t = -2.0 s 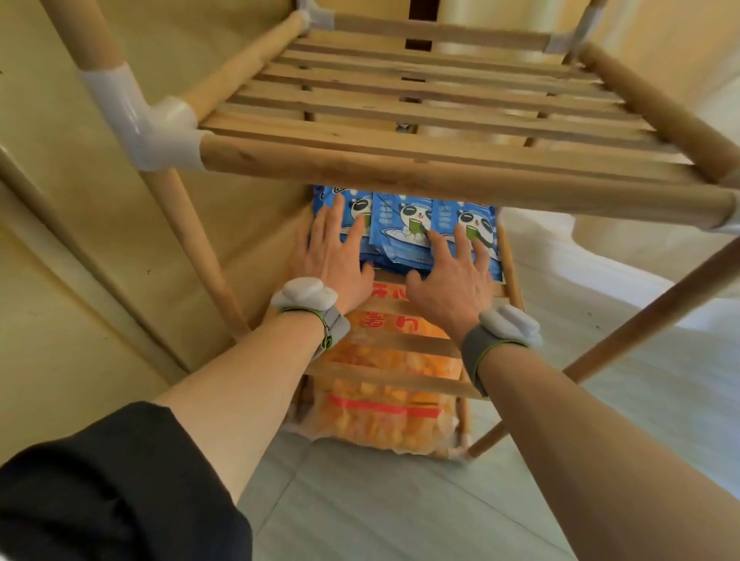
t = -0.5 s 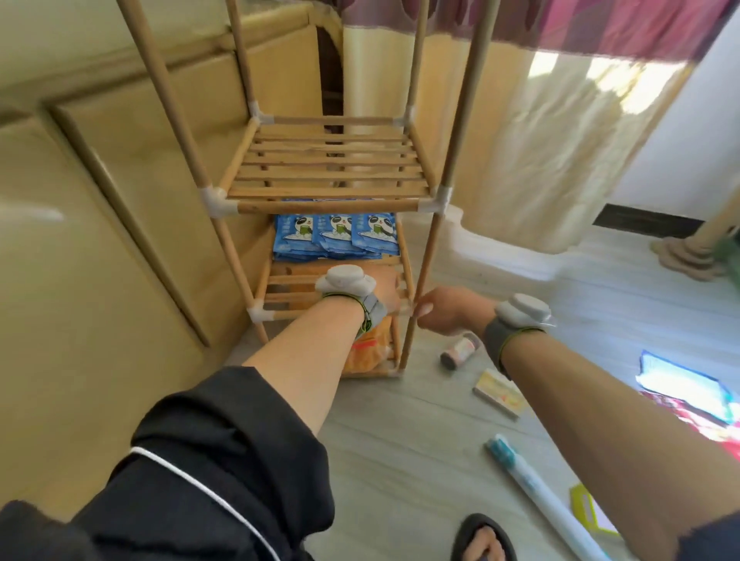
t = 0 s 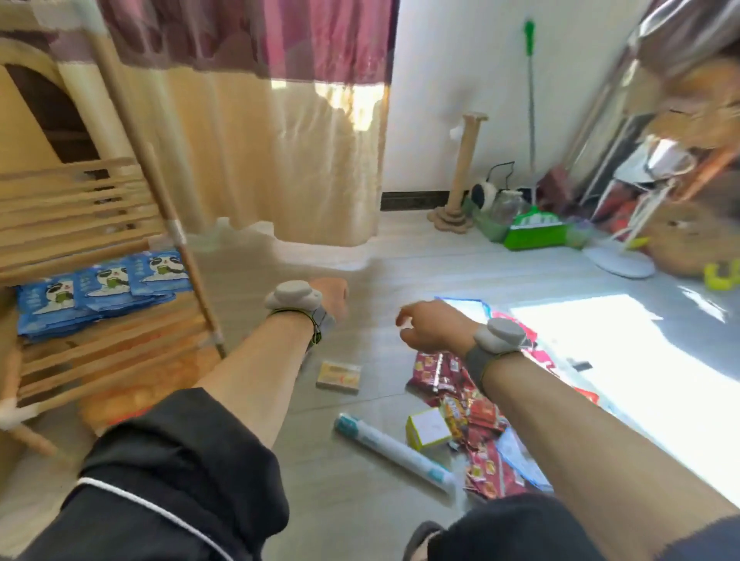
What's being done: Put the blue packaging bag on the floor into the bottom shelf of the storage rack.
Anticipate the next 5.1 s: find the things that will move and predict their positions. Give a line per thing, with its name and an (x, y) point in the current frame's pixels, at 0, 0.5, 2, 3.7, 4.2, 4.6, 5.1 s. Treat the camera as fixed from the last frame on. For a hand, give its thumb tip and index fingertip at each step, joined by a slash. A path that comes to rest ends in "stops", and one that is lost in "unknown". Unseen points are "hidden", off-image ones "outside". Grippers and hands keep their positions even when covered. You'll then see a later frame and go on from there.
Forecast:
blue cooling patch bag: (523, 460) (523, 460) (566, 432) (387, 313) (407, 303) (402, 303) (389, 307)
blue cooling patch bag: hidden (617, 449) (622, 429) (396, 307) (409, 303) (404, 304) (390, 306)
left hand: (335, 302)/(339, 299) (474, 344)/(487, 341) (549, 441)/(544, 430) (409, 310)/(404, 305) (415, 306)/(409, 302) (410, 307)/(404, 303) (396, 305)/(387, 305)
right hand: (404, 328)/(394, 322) (579, 384)/(572, 375) (622, 450)/(621, 447) (464, 330)/(466, 331) (463, 312)/(465, 322) unknown

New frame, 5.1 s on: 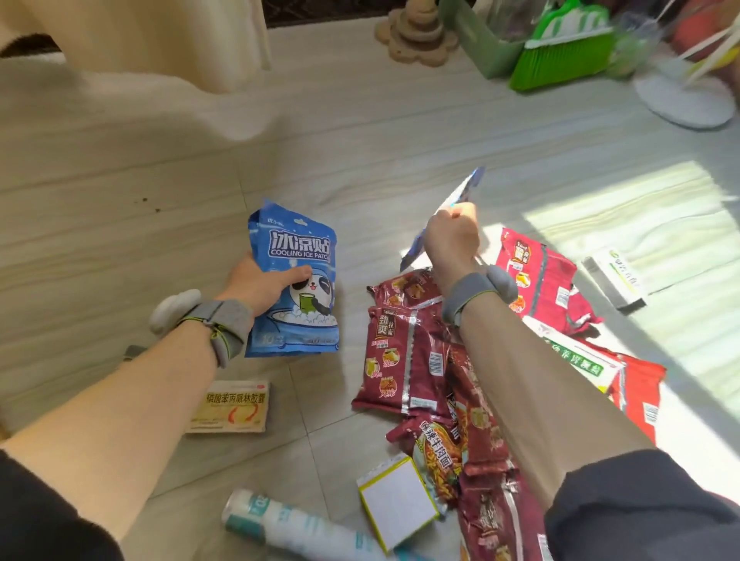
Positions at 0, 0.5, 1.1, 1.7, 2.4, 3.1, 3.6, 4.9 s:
blue cooling patch bag: (289, 298) (157, 379) hidden hidden hidden hidden hidden outside
blue cooling patch bag: (296, 281) (184, 325) hidden hidden hidden hidden hidden outside
blue cooling patch bag: (443, 217) (276, 267) hidden hidden hidden outside outside outside
left hand: (314, 269)/(298, 262) (142, 301)/(135, 288) unknown
right hand: (452, 214)/(447, 215) (241, 242)/(248, 288) unknown

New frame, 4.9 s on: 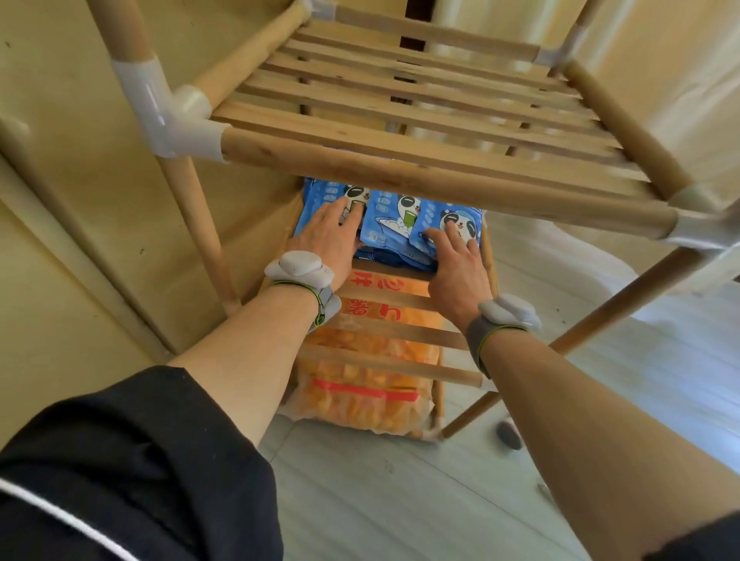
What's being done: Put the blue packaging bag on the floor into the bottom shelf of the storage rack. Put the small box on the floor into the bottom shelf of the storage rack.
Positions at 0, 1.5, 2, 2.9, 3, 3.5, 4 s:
blue cooling patch bag: (330, 208) (344, 214) stops
blue cooling patch bag: (391, 220) (413, 226) stops
left hand: (353, 237)/(352, 200) (349, 376)/(374, 323) (622, 524)/(614, 482) outside outside outside outside
right hand: (450, 272)/(428, 231) (487, 383)/(462, 337) outside outside outside outside outside

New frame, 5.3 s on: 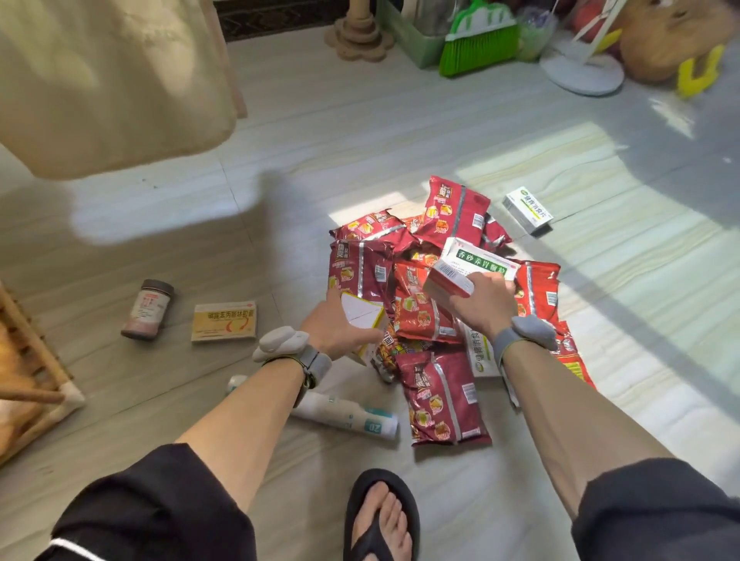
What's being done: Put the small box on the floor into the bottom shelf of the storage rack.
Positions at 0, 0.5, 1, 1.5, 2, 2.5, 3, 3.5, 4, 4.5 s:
chunky yellow and white box: (362, 320) (378, 300) (313, 311) outside outside outside outside outside outside outside
white box with red and teal stripes: (451, 281) (452, 279) (432, 293) (16, 445) hidden hidden hidden outside outside hidden
green and white medicine box: (481, 263) (462, 260) (451, 325) outside hidden hidden hidden hidden hidden hidden
left hand: (383, 333)/(347, 299) (404, 305)/(365, 277) (322, 302)/(296, 279) outside unknown
right hand: (455, 298)/(465, 286) (461, 303)/(466, 284) (418, 292)/(446, 298) (59, 392)/(123, 371) unknown

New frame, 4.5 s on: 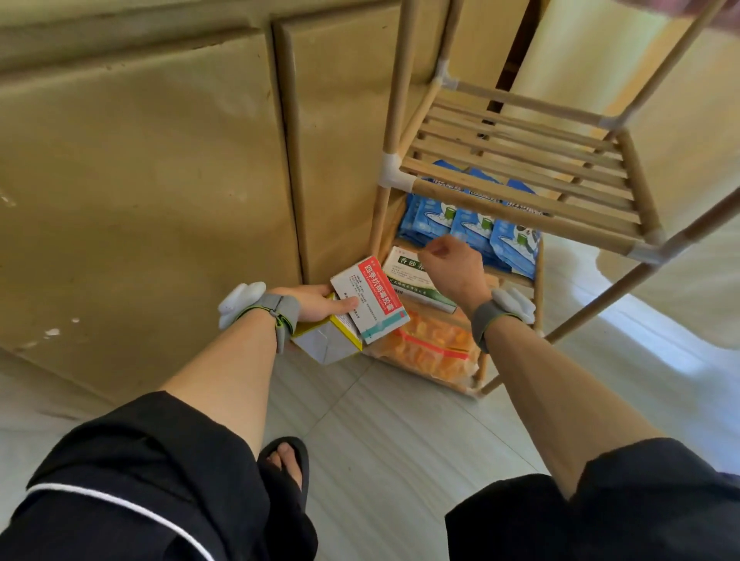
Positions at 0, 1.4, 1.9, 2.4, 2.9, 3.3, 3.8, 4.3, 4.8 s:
chunky yellow and white box: (327, 338) (374, 320) (409, 302) (431, 271) (446, 262) stops
white box with red and teal stripes: (370, 300) (431, 276) (415, 267) stops
left hand: (361, 300)/(343, 296) (396, 318)/(381, 313) (416, 310)/(409, 280) (425, 265)/(408, 242) (388, 309)/(402, 265) (391, 310)/(405, 266) (390, 311)/(403, 265) (454, 364)/(460, 336) (613, 400)/(616, 375)
right hand: (424, 253)/(426, 250) (452, 271)/(468, 275) (434, 279)/(431, 286) (445, 288)/(450, 262) (449, 283)/(473, 243) (452, 286)/(473, 243) (480, 304)/(518, 243) (532, 383)/(519, 353) (703, 478)/(680, 435)

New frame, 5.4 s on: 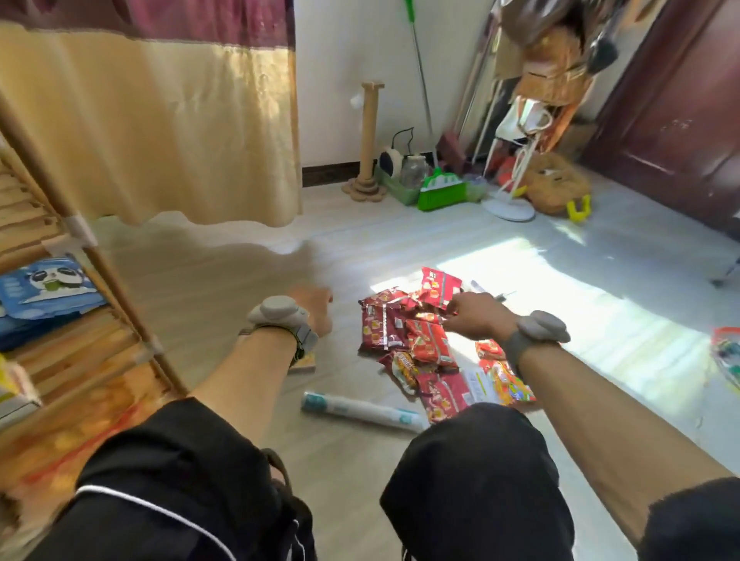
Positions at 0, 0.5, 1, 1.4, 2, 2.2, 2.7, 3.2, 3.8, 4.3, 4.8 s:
small white box with green logo: (480, 387) (480, 387) (480, 387) (470, 379) (403, 319) (354, 312) (241, 338) (99, 363) (61, 353) (39, 367) outside
flat yellow medicine box: (301, 361) (301, 361) (301, 361) (284, 358) (315, 328) (314, 312) (145, 398) outside outside outside (30, 412)
left hand: (320, 313)/(327, 298) (347, 354)/(349, 339) (328, 368)/(322, 349) (313, 361)/(309, 347) (323, 296)/(312, 315) (304, 274)/(298, 299) (132, 380)/(121, 387) outside outside outside outside
right hand: (449, 321)/(449, 320) (480, 367)/(483, 356) (462, 371)/(478, 358) (463, 382)/(483, 367) (390, 319)/(402, 312) (342, 304)/(346, 308) (175, 335)/(200, 344) (90, 352)/(96, 339) (75, 346)/(74, 336) (62, 364)/(70, 350) (65, 430)/(55, 430)

